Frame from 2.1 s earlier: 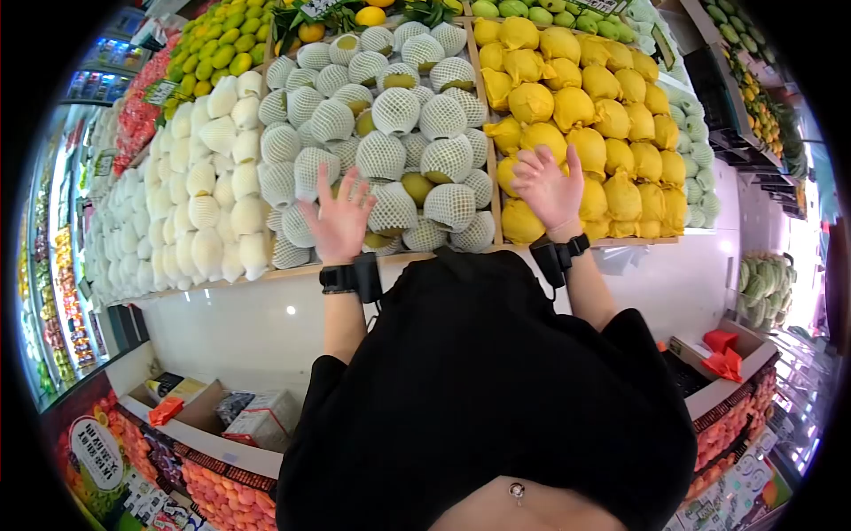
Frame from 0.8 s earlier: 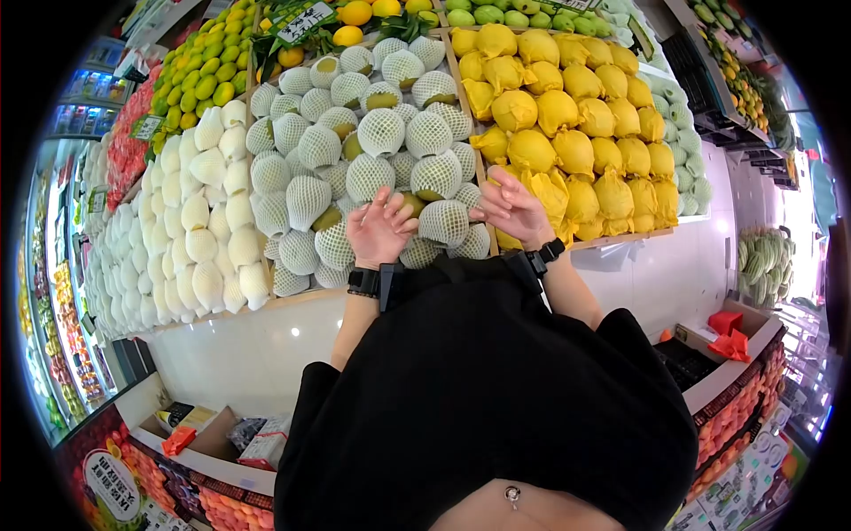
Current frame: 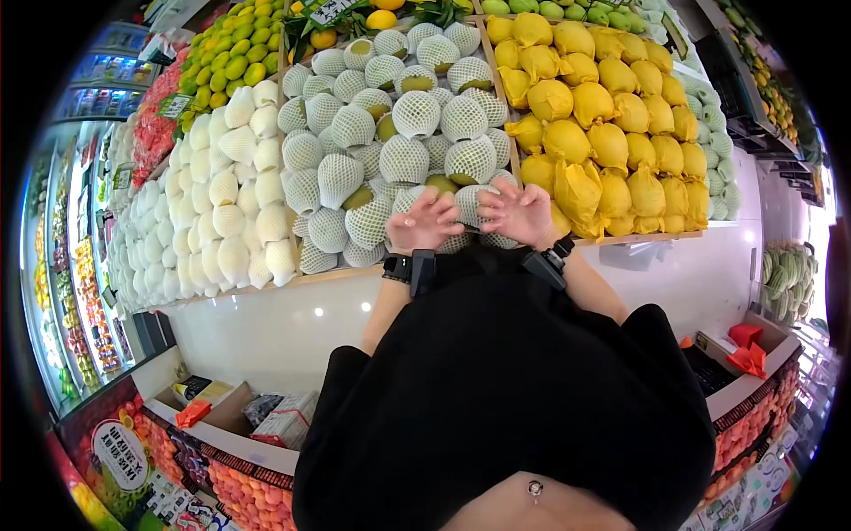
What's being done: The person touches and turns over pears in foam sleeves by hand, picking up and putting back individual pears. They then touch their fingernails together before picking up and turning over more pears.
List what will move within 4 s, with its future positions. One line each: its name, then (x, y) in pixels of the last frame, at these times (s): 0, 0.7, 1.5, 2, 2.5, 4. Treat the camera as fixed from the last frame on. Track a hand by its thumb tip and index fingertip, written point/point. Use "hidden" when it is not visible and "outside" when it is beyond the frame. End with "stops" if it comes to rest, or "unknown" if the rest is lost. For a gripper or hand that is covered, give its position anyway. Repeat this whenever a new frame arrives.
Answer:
left hand: (409, 224)/(422, 208) (388, 224)/(396, 211) (380, 215)/(389, 197) (432, 215)/(405, 188) (431, 229)/(419, 192) (477, 152)/(438, 140)
right hand: (526, 202)/(517, 198) (535, 193)/(523, 189) (530, 177)/(523, 179) (460, 215)/(499, 175) (453, 219)/(496, 181) (496, 147)/(480, 142)

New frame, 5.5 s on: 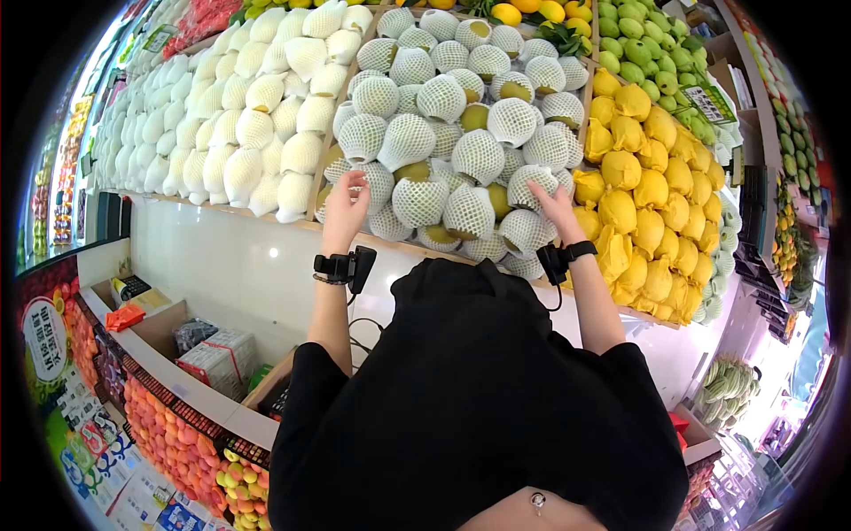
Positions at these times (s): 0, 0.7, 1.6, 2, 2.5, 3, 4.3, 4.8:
pear in white foam sleeve: (406, 141) (415, 142) (412, 149) (459, 148) (479, 188) (487, 232) (401, 163) (413, 141)
left hand: (370, 187)/(364, 172) (428, 153)/(423, 98) (425, 165)/(394, 118) (457, 134)/(452, 82) (465, 195)/(470, 170) (486, 241)/(483, 202) (406, 155)/(385, 137) (428, 132)/(402, 117)
right hand: (530, 182)/(550, 182) (552, 222)/(577, 208) (402, 169)/(406, 144) (468, 157)/(471, 140) (491, 212)/(509, 180) (477, 257)/(511, 215) (553, 454)/(574, 448) (605, 518)/(612, 529)

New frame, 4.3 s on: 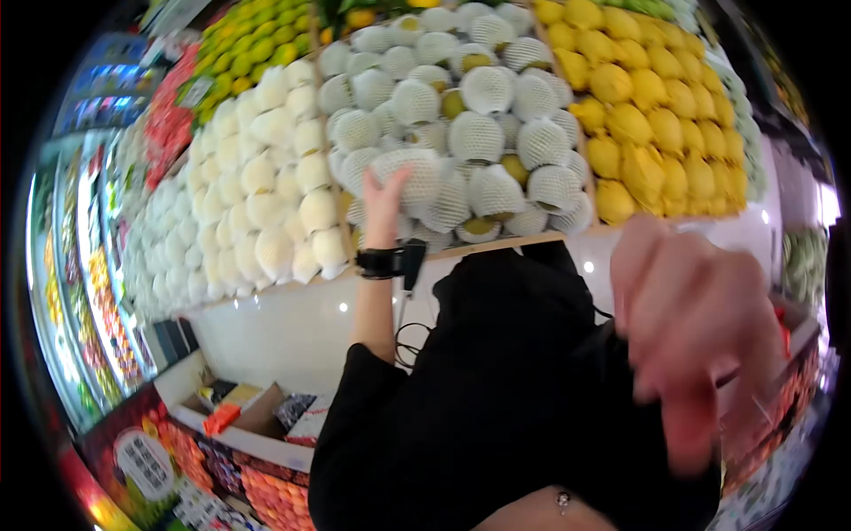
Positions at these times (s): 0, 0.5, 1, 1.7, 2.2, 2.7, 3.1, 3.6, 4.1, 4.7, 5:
pear in white foam sleeve: (406, 179) (408, 153) (416, 152) (426, 155) stops
pear in white foam sleeve: (356, 171) (356, 171) (356, 171) (356, 171) (356, 171) (366, 167) (383, 162) stops
pear in white foam sleeve: (414, 104) (414, 104) (414, 104) (414, 104) (414, 104) (414, 104) (414, 104) (414, 104) (395, 114) (393, 122) (388, 116)
left hand: (405, 170)/(380, 163) (414, 139)/(387, 138) (423, 139)/(398, 137) (439, 146)/(403, 129) (437, 143)/(397, 138) (388, 171)/(339, 167) (399, 178)/(360, 150) (385, 171)/(359, 149) (364, 146)/(344, 119) (363, 144)/(345, 121) (407, 119)/(395, 96)
right hand: (619, 425)/(635, 414) (703, 480)/(704, 499) (548, 212)/(540, 196) (561, 234)/(551, 221) (592, 236)/(583, 222) (594, 225)/(586, 210) (514, 215)/(510, 202) (488, 201)/(489, 193) (398, 130)/(390, 95) (385, 148)/(379, 108) (426, 103)/(423, 62)

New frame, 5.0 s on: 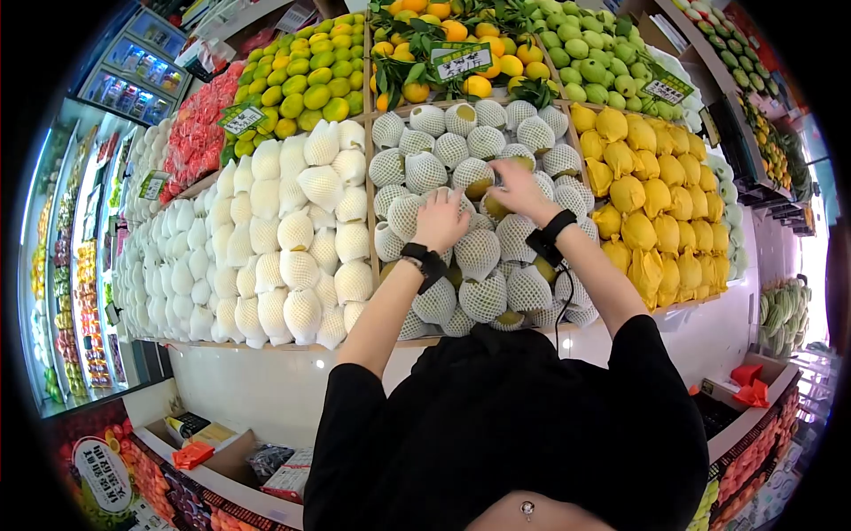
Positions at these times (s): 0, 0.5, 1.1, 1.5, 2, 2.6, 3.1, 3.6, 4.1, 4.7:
pear in white foam sleeve: (449, 208) (455, 210) (451, 210) (456, 209) (466, 195) stops
left hand: (467, 215)/(458, 190) (471, 227)/(460, 196) (471, 227)/(458, 194) (473, 221)/(459, 191) (483, 207)/(462, 173) (485, 211)/(468, 174) (429, 223)/(386, 195) (422, 222)/(395, 205) (415, 225)/(396, 200) (420, 224)/(400, 207)
right hand: (485, 203)/(487, 162) (518, 206)/(525, 168) (474, 210)/(470, 170) (525, 210)/(527, 172) (546, 198)/(549, 166) (560, 226)/(559, 188) stops

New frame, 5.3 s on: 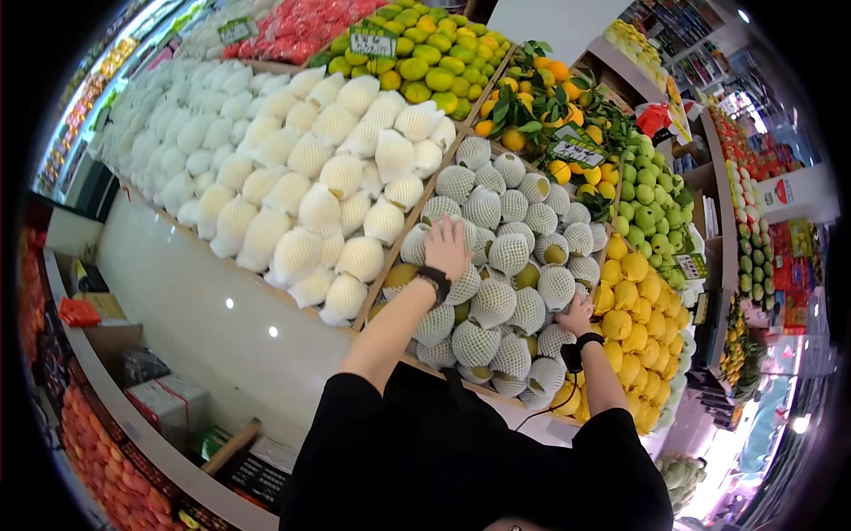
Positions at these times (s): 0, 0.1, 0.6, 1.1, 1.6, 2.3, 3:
left hand: (465, 253)/(457, 220) (479, 262)/(473, 227) (485, 273)/(477, 261) stops
right hand: (554, 317)/(576, 287) (554, 317)/(576, 288) (570, 285)/(583, 264) (549, 251)/(559, 239) (532, 242)/(557, 235) (546, 241)/(562, 236) (546, 241)/(558, 235)

